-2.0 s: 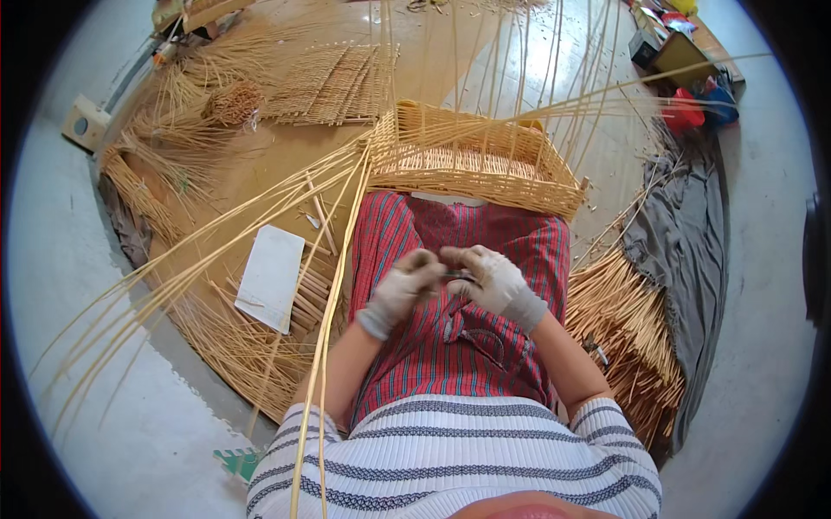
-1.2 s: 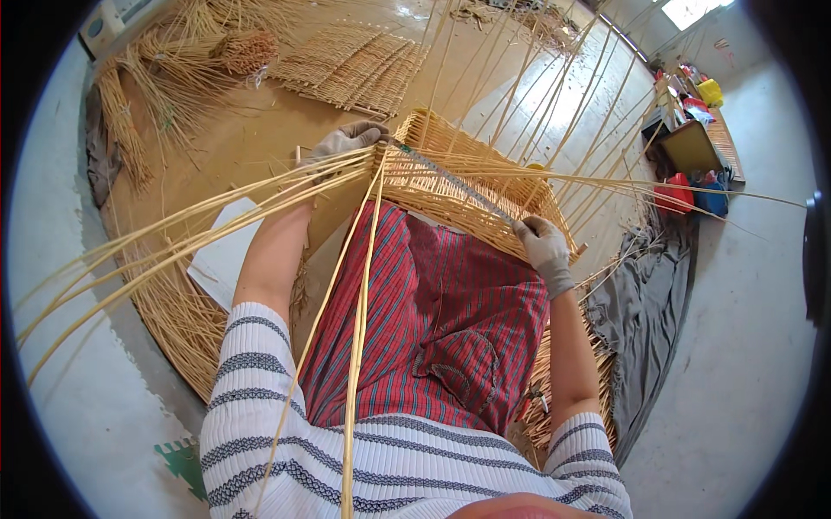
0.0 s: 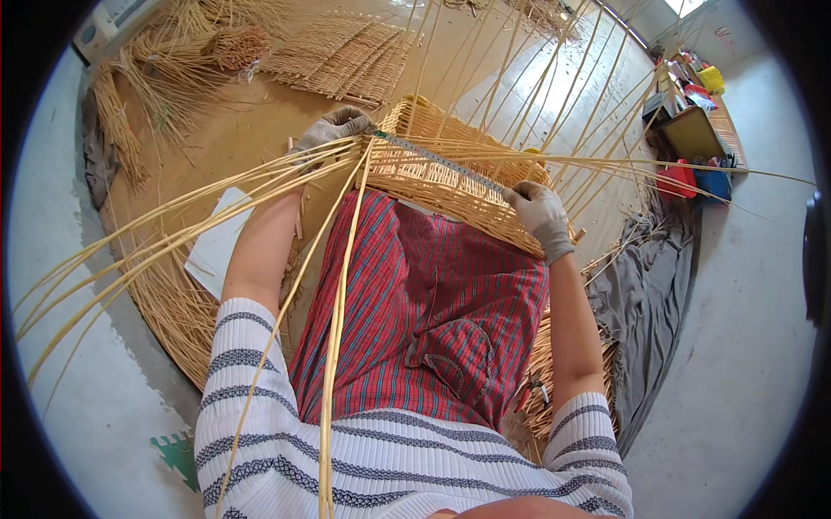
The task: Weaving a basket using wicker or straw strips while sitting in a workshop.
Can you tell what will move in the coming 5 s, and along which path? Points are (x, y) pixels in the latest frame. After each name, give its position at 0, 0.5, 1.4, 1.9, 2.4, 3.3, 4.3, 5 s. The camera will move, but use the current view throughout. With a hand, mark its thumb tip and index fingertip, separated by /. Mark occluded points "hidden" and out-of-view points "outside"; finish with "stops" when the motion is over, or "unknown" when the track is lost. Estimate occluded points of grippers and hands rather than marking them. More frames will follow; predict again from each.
rectangular wicker basket: (452, 169) (466, 178) (479, 188) (464, 182) (467, 183) (478, 186) (470, 183) (466, 184)
tape measure: (509, 195) (572, 212) (582, 235) hidden hidden hidden hidden hidden
left hand: (365, 120)/(369, 124) (362, 127)/(359, 128) (351, 119)/(356, 119) (351, 176)/(336, 169) (349, 179)/(346, 166) (416, 179)/(412, 178) (416, 172)/(413, 175) (469, 183)/(456, 193)
right hand: (506, 191)/(512, 194) (565, 210)/(571, 211) (577, 231)/(576, 232) (551, 299)/(554, 294) (466, 201)/(462, 203) (456, 162)/(447, 161) (457, 113)/(466, 84) (508, 172)/(520, 156)

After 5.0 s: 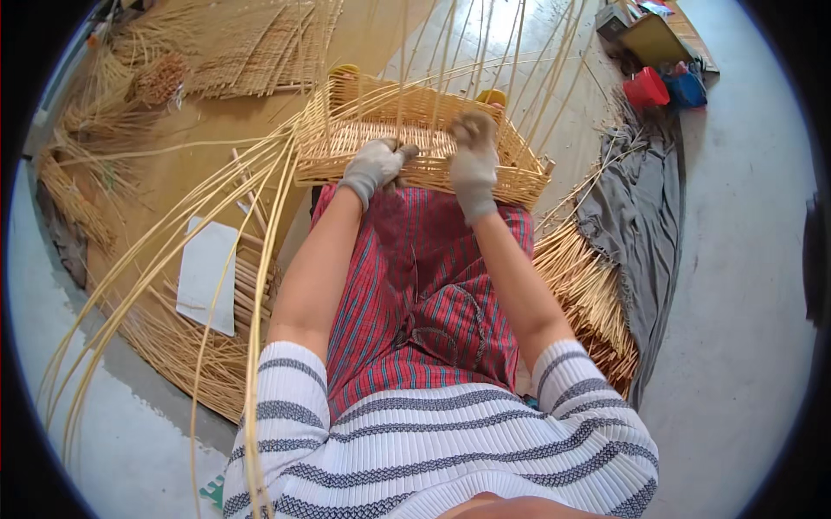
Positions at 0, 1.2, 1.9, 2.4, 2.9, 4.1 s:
rectangular wicker basket: (418, 143) (420, 146) (431, 154) (444, 152) (440, 159) (418, 148)
left hand: (418, 144)/(408, 157) (452, 138)/(446, 133) (514, 169)/(514, 139) (501, 192)/(517, 174) (496, 193)/(516, 178) (571, 129)/(572, 108)
right hand: (457, 121)/(466, 101) (558, 171)/(557, 163) (564, 166)/(550, 157) (563, 161)/(545, 159) (554, 159)/(530, 159) (515, 154)/(525, 151)

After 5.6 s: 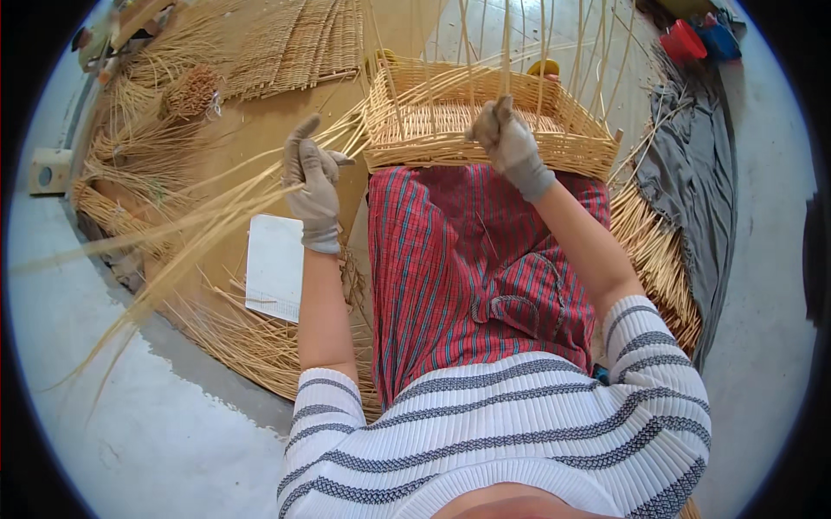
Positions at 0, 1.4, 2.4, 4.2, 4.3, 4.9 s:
left hand: (311, 143)/(314, 119) (442, 145)/(428, 134) (487, 167)/(506, 119) (373, 154)/(359, 161) (371, 153)/(358, 163) (370, 159)/(358, 150)
right hand: (511, 94)/(481, 124) (521, 124)/(525, 118) (550, 99)/(556, 78) (386, 76)/(440, 97) (389, 76)/(443, 97) (404, 53)/(394, 42)

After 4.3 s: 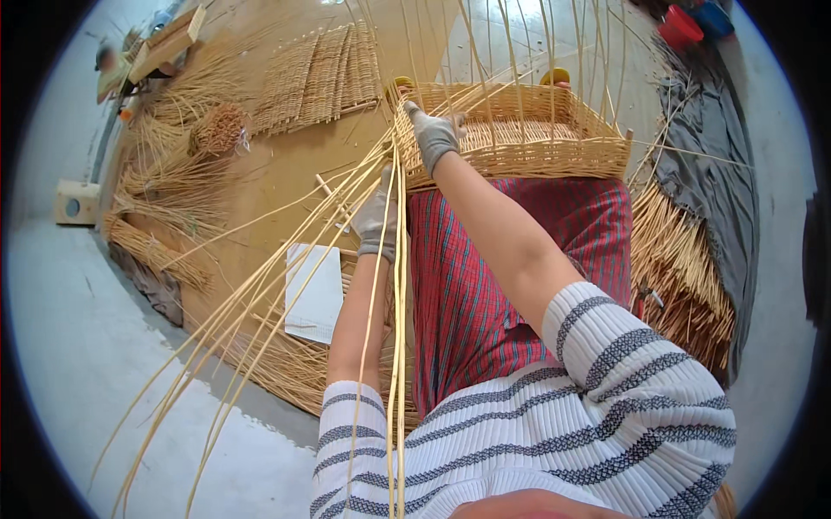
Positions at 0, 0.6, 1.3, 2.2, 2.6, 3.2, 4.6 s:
left hand: (399, 178)/(388, 189) (399, 184)/(387, 177) (445, 153)/(432, 143) (491, 181)/(500, 133) (530, 172)/(547, 131) (581, 174)/(596, 146) (391, 229)/(380, 202)
right hand: (408, 104)/(461, 119) (418, 80)/(408, 72) (551, 126)/(549, 120) (556, 95)/(562, 67) (613, 98)/(629, 78) (648, 140)/(646, 127) (393, 333)/(368, 314)

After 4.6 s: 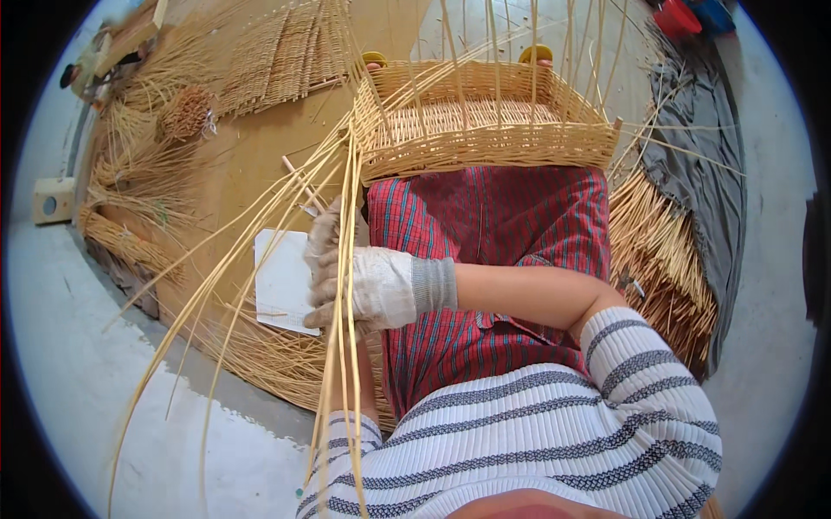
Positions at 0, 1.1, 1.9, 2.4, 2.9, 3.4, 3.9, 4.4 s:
rectangular wicker basket: (480, 122) (480, 116) (473, 116) (476, 119) (479, 118) (478, 121) (464, 115) (476, 115)
left hand: (353, 222)/(341, 193) (380, 136)/(372, 146) (426, 138)/(417, 131) (446, 112)/(406, 110) (495, 116)/(487, 124) (538, 154)/(554, 109) (511, 164)/(521, 137) (381, 191)/(352, 164)
right hand: (357, 337)/(329, 317) (392, 56)/(382, 47) (515, 122)/(513, 118) (527, 109)/(532, 89) (527, 87)/(536, 69) (578, 80)/(578, 53) (576, 140)/(586, 113) (361, 294)/(319, 286)

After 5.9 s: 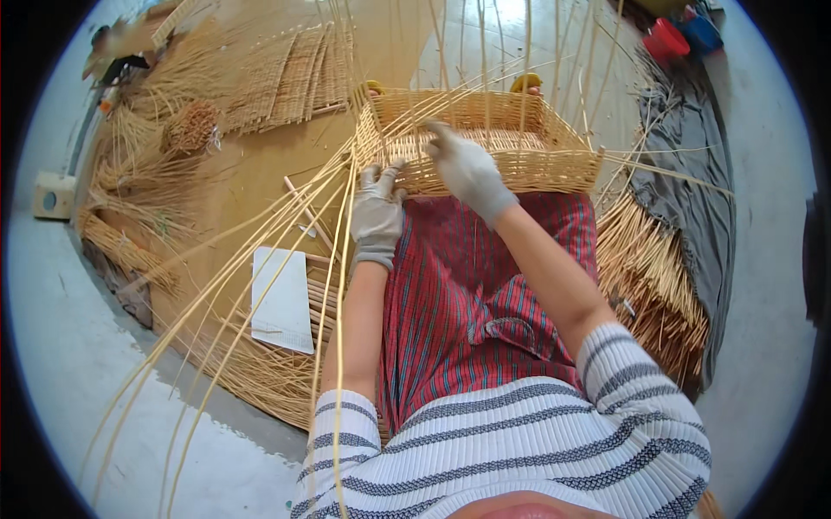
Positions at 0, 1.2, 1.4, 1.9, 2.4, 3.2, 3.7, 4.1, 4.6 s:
left hand: (402, 195)/(400, 165) (501, 180)/(517, 142) (518, 165)/(539, 138) (542, 173)/(570, 150) (525, 145)/(527, 140) (320, 223)/(307, 215) (331, 190)/(319, 170) (368, 179)/(361, 167) (373, 163)/(358, 156)
right hand: (432, 152)/(436, 142) (544, 101)/(543, 72) (601, 136)/(603, 126) (646, 140)/(644, 128) (571, 142)/(585, 115) (486, 167)/(491, 147) (397, 241)/(398, 243) (495, 141)/(485, 138) (436, 92)/(431, 66)

